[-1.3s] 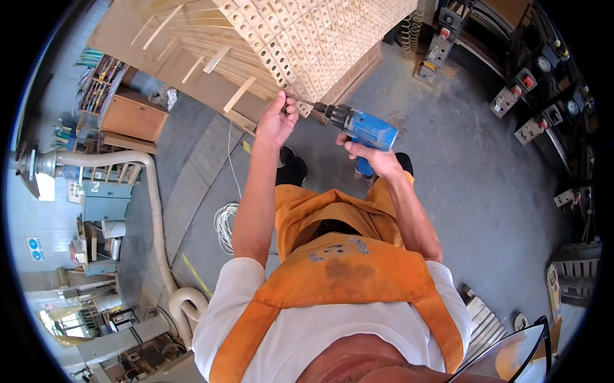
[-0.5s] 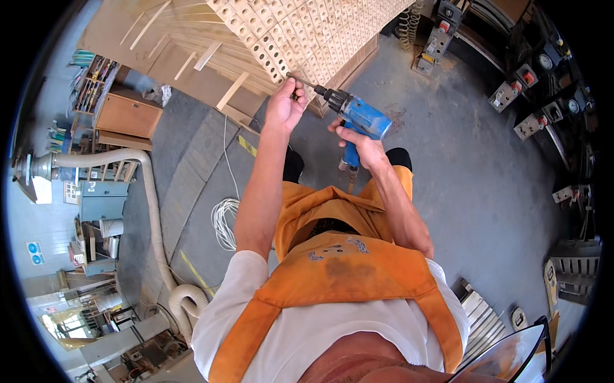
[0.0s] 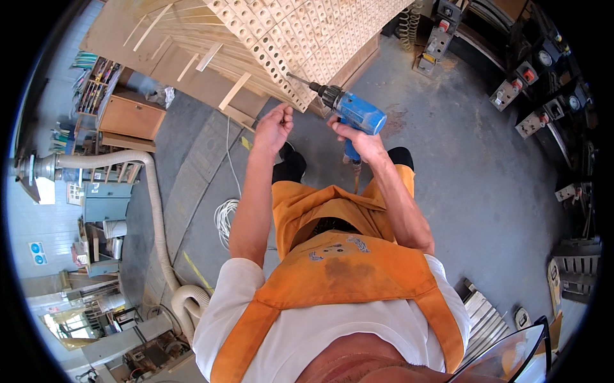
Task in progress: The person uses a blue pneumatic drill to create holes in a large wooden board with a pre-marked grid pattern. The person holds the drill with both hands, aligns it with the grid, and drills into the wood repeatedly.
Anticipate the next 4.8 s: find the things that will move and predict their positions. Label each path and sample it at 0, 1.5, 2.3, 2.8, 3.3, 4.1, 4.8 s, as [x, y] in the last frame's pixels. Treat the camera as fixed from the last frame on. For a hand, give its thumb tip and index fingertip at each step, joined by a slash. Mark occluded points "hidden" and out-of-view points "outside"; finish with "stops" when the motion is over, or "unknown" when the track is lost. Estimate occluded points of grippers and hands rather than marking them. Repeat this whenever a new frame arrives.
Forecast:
blue pneumatic drill: [357, 112] [365, 129] [358, 118] [377, 136] [363, 128] [358, 123] [377, 137]
left hand: [281, 109]/[288, 104] [293, 84]/[300, 86] [300, 116]/[309, 119] [294, 97]/[302, 101] [297, 90]/[305, 89] [300, 122]/[309, 128] [300, 101]/[306, 106]
right hand: [336, 125]/[334, 118] [344, 140]/[342, 132] [337, 127]/[335, 121] [358, 150]/[355, 140] [344, 139]/[342, 131] [339, 134]/[337, 128] [360, 152]/[356, 144]

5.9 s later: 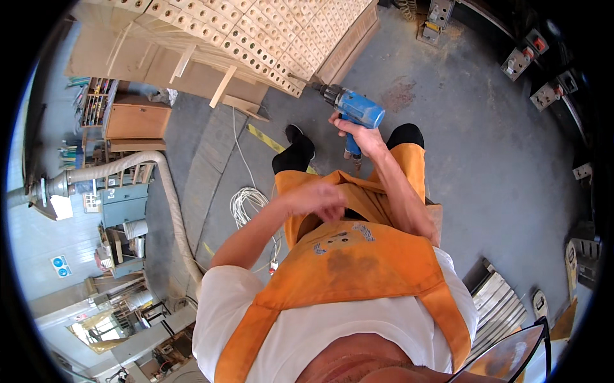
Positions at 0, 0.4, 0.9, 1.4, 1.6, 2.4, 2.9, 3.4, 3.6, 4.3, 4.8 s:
blue pneumatic drill: [356, 107] [359, 106] [407, 128] [449, 140] [452, 148] [384, 125] [372, 132] [375, 122] [364, 120] [361, 111] [361, 109]
handful of brass threaded inserts: hidden hidden hidden hidden hidden [292, 126] [301, 110] [300, 102] [304, 100] [279, 116] [275, 105]
left hand: [342, 192]/[345, 201] [342, 215]/[339, 211] [352, 203]/[353, 192] [371, 202]/[375, 191] [363, 209]/[368, 199] [291, 108]/[301, 109] [298, 92]/[306, 95] [300, 82]/[308, 84] [298, 81]/[306, 78] [279, 103]/[284, 102] [273, 92]/[282, 92]
right hand: [339, 122]/[336, 116] [342, 119]/[341, 111] [389, 129]/[392, 123] [433, 135]/[435, 131] [435, 140]/[437, 137] [363, 138]/[361, 127] [354, 144]/[352, 132] [354, 135]/[352, 126] [344, 131]/[343, 123] [341, 124]/[340, 117] [343, 122]/[341, 116]

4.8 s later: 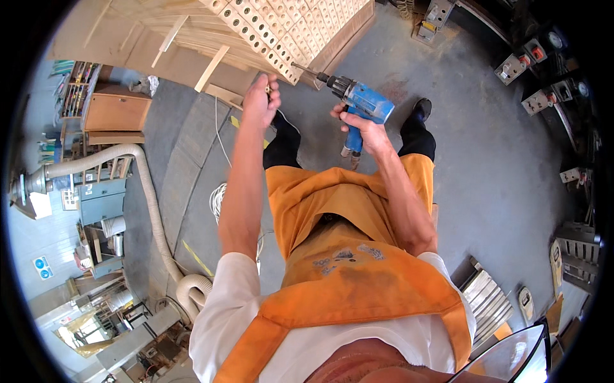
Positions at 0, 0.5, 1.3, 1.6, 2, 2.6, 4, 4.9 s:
blue pneumatic drill: [365, 101] [377, 119] [381, 124] [379, 120] [369, 111] stops
handful of brass threaded inserts: [268, 92] [307, 128] [298, 103] [308, 96] [304, 93] [307, 126] [305, 97] hidden
left hand: [267, 77]/[276, 79] [302, 106]/[311, 111] [303, 82]/[309, 89] [305, 76]/[312, 79] [299, 74]/[306, 71] [307, 109]/[313, 107] [302, 77]/[310, 75] [287, 85]/[292, 88]
right hand: [345, 114]/[342, 107] [358, 129]/[357, 117] [363, 137]/[359, 127] [359, 132]/[357, 122] [348, 121]/[347, 113] stops

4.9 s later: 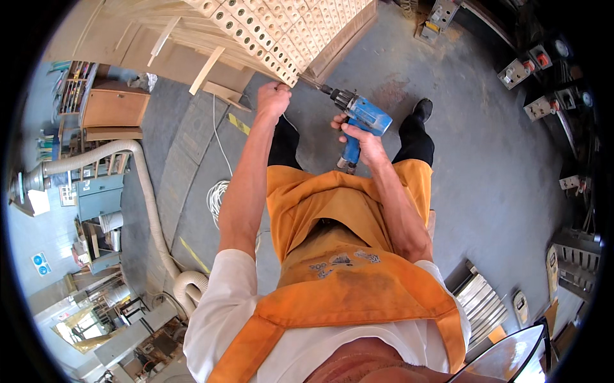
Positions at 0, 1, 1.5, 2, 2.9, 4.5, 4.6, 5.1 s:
blue pneumatic drill: [366, 115] [401, 137] [397, 141] [396, 141] [377, 133] [368, 112] stops
handful of brass threaded inserts: hidden hidden hidden hidden [293, 103] [303, 116] [303, 119] [304, 135]
left hand: [284, 86]/[289, 89] [224, 55]/[224, 54] [228, 54]/[225, 52] [221, 86]/[225, 83] [299, 84]/[304, 82] [307, 100]/[315, 98] [308, 105]/[316, 102] [309, 116]/[317, 115]
right hand: [345, 125]/[342, 116] [385, 140]/[390, 138] [381, 144]/[386, 140] [378, 142]/[382, 139] [358, 146]/[355, 133] [346, 121]/[346, 113] stops

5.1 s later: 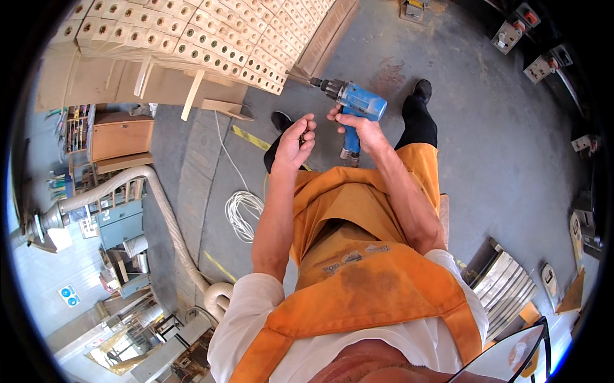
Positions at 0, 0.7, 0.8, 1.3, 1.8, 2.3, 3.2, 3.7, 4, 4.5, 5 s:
blue pneumatic drill: [360, 101] [378, 110] [379, 110] [367, 98] [365, 94] [370, 98] [385, 104] [371, 88] [368, 86] [367, 84] [388, 97]
handful of brass threaded inserts: [302, 139] [295, 103] [297, 103] [300, 88] [307, 115] [304, 119] [304, 84] [301, 82] [315, 111] [314, 119] [300, 86]
left hand: [303, 119]/[311, 116] [294, 83]/[301, 85] [297, 82]/[304, 85] [292, 68]/[299, 63] [304, 96]/[314, 96] [303, 100]/[310, 97] [304, 65]/[312, 68] [298, 67]/[303, 62] [314, 95]/[320, 95] [314, 99]/[320, 100] [296, 68]/[306, 71]
right hand: [339, 116]/[338, 108] [363, 127]/[359, 115] [363, 127]/[359, 116] [345, 110]/[344, 103] [345, 109]/[344, 101] [350, 112]/[348, 102] [363, 118]/[361, 107] [350, 101]/[349, 94] [348, 100]/[347, 92] [349, 98]/[347, 89] [370, 115]/[365, 103]

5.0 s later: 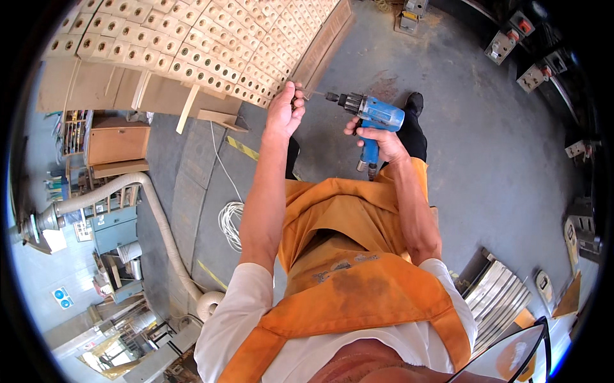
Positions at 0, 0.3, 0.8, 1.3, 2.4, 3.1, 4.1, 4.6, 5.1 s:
blue pneumatic drill: [378, 113] [373, 111] [360, 98] [361, 97] [364, 117] [352, 105] [371, 125] [355, 118] [350, 114]
handful of brass threaded inserts: [293, 101] [295, 92] [298, 103] [304, 128] [288, 102] [294, 130] [284, 117] [285, 107] [291, 128]
left hand: [289, 84]/[298, 86] [291, 74]/[301, 76] [295, 85]/[302, 85] [305, 107]/[315, 110] [282, 81]/[290, 80] [293, 113]/[300, 112] [282, 93]/[290, 100] [277, 88]/[286, 84] [290, 110]/[298, 107]
right hand: [359, 131]/[355, 119] [352, 127]/[350, 116] [339, 113]/[338, 104] [340, 112]/[338, 103] [342, 132]/[341, 121] [332, 121]/[331, 113] [353, 143]/[348, 132] [334, 134]/[332, 124] [328, 130]/[327, 121]

